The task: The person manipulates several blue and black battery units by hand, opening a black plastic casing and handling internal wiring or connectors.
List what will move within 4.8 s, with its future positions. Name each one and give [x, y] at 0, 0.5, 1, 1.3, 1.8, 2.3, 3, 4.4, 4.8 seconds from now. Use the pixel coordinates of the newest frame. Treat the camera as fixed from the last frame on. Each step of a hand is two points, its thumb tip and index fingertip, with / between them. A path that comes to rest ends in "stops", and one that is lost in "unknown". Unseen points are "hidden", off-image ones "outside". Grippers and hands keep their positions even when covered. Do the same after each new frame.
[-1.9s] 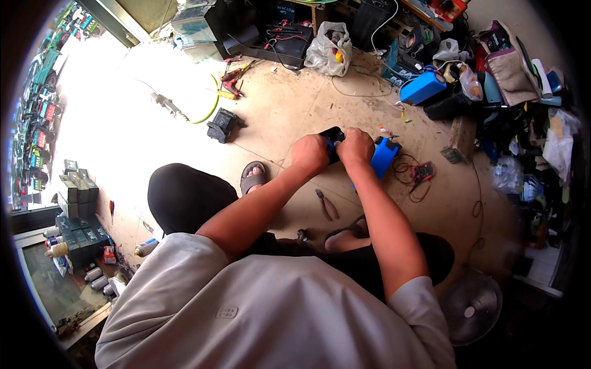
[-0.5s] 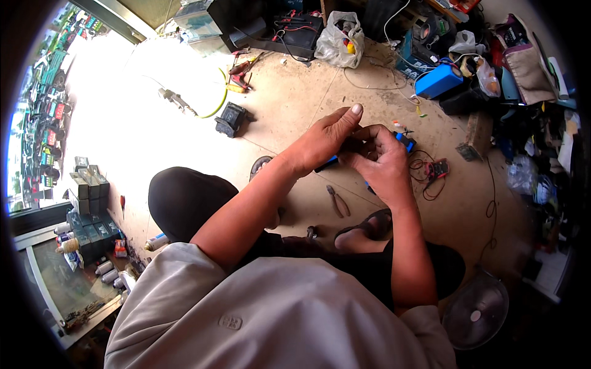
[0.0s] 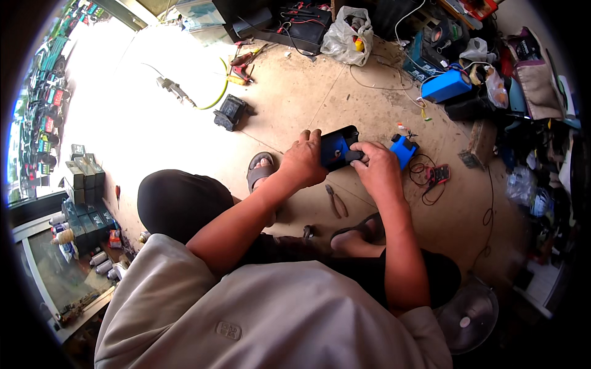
blue battery pack with wires: [336, 149] [336, 149] [336, 149] [336, 149] [336, 149] [336, 149] [330, 148] [324, 146] [322, 146]
left hand: [325, 169]/[315, 133] [330, 160]/[317, 128] [331, 161]/[320, 128] [330, 158]/[321, 131] [327, 157]/[322, 131] [325, 159]/[322, 129] [336, 158]/[331, 130] [332, 160]/[326, 138] [333, 161]/[328, 140]
right hand: [357, 163]/[356, 148] [355, 160]/[354, 146] [347, 161]/[346, 153] [347, 159]/[346, 158] [341, 158]/[342, 163] [343, 155]/[349, 158] [345, 156]/[346, 157] stops

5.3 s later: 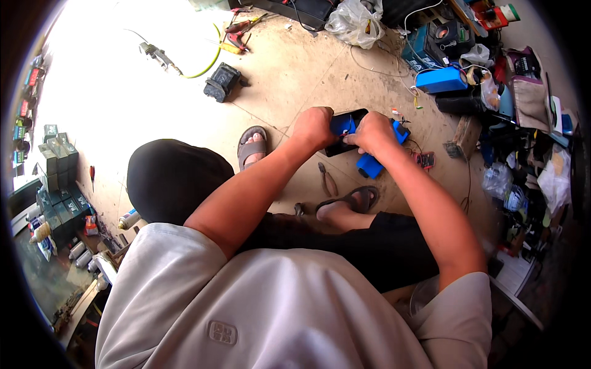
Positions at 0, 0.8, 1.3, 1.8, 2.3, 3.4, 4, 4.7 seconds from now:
right hand: [349, 144]/[361, 138] [352, 146]/[356, 139] [354, 151]/[357, 141] [358, 142]/[373, 132] [355, 144]/[365, 137] [354, 137]/[357, 132] stops

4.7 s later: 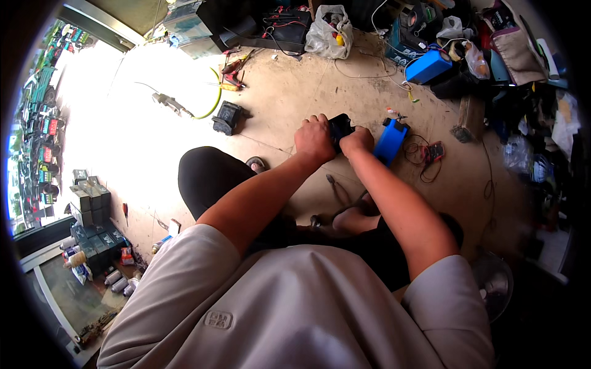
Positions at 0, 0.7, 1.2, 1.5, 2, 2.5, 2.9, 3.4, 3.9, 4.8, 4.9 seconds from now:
black plastic battery casing: [339, 131] [337, 130] [329, 136] [332, 144] [325, 144] [327, 128] [325, 119] stops
blue battery pack with wires: hidden hidden [327, 137] [329, 143] [324, 141] [326, 126] [325, 115] stops
left hand: [329, 142]/[320, 124] [328, 138]/[317, 125] [318, 122]/[305, 127] [314, 131]/[311, 131] [307, 147]/[300, 148] [304, 120]/[303, 126] [307, 110]/[304, 117] [289, 82]/[284, 87] [286, 54]/[278, 48] [279, 56]/[275, 51] [279, 56]/[276, 51]
right hand: [348, 140]/[349, 135] [344, 141]/[347, 138] [351, 134]/[349, 129] [349, 147]/[352, 145] [346, 150]/[352, 154] [347, 131]/[350, 136] [343, 121]/[349, 125] [329, 139]/[347, 138] [270, 360]/outside [473, 120]/[465, 115] [472, 120]/[465, 115]

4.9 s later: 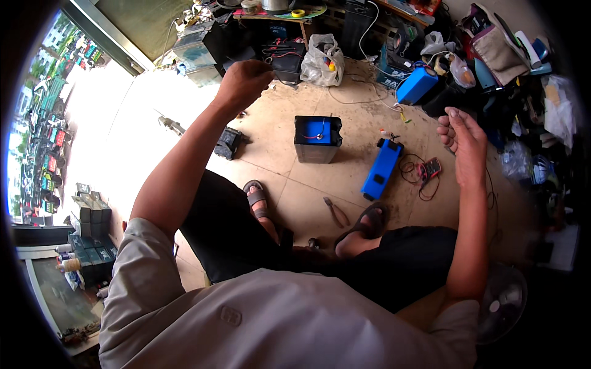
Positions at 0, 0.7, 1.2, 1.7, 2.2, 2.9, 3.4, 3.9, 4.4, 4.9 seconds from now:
left hand: [272, 75]/[270, 72] [278, 80]/[276, 78] [278, 79]/[276, 80] [280, 80]/[277, 80] [279, 81]/[278, 80] [287, 87]/[284, 85] [290, 88]/[287, 85] [294, 92]/[289, 87] [309, 120]/[304, 102] [302, 129]/[287, 115]
right hand: [453, 112]/[446, 111] [445, 119]/[437, 117] [442, 121]/[435, 118] [439, 124]/[433, 123] [437, 125]/[431, 123] [430, 128]/[425, 126] [428, 128]/[422, 126] [425, 130]/[419, 127] [379, 160]/[383, 145] [343, 156]/[354, 144]

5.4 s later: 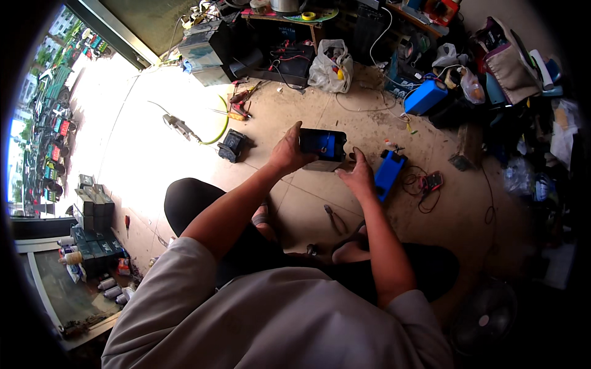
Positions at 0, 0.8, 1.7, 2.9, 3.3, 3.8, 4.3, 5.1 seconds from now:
left hand: [315, 158]/[298, 122] [316, 146]/[316, 136] [318, 151]/[314, 136] [325, 155]/[319, 134] stops
right hand: [339, 171]/[356, 148] [345, 163]/[350, 143] [337, 165]/[347, 140] [341, 167]/[345, 144] [343, 171]/[349, 156] [344, 173]/[349, 148] [351, 172]/[355, 168] [347, 178]/[349, 167]

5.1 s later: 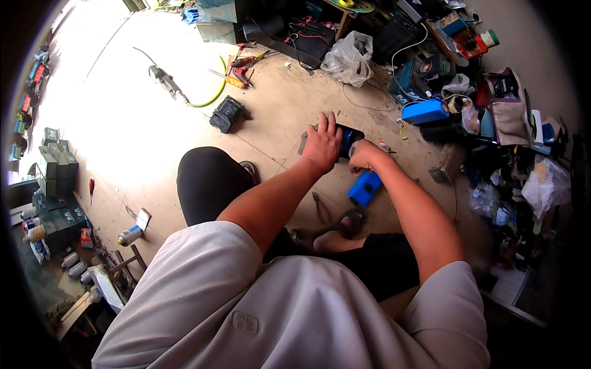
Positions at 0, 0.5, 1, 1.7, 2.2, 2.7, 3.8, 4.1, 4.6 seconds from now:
black plastic battery casing: [348, 143] [347, 143] [344, 144] [336, 145] [334, 144] [340, 146] [339, 146] [343, 143] [341, 150]
blue battery pack with wires: [347, 142] [344, 142] [343, 143] [337, 140] [336, 138] [338, 139] [335, 135] [339, 130] [337, 136]
small black foam spacer: hidden [342, 190] [328, 186] stops
left hand: [335, 149]/[334, 127] [337, 157]/[335, 130] [334, 142]/[333, 131] [331, 141]/[327, 139] [329, 144]/[324, 146] [334, 146]/[330, 150] [339, 143]/[332, 144] [343, 139]/[337, 139] [343, 144]/[336, 144]
right hand: [350, 175]/[351, 163] [333, 190]/[336, 192] [341, 184]/[345, 182] [357, 158]/[359, 153] [357, 156]/[358, 152] [357, 154]/[357, 151] [350, 149]/[346, 156] [348, 151]/[351, 148] [334, 161]/[353, 134]

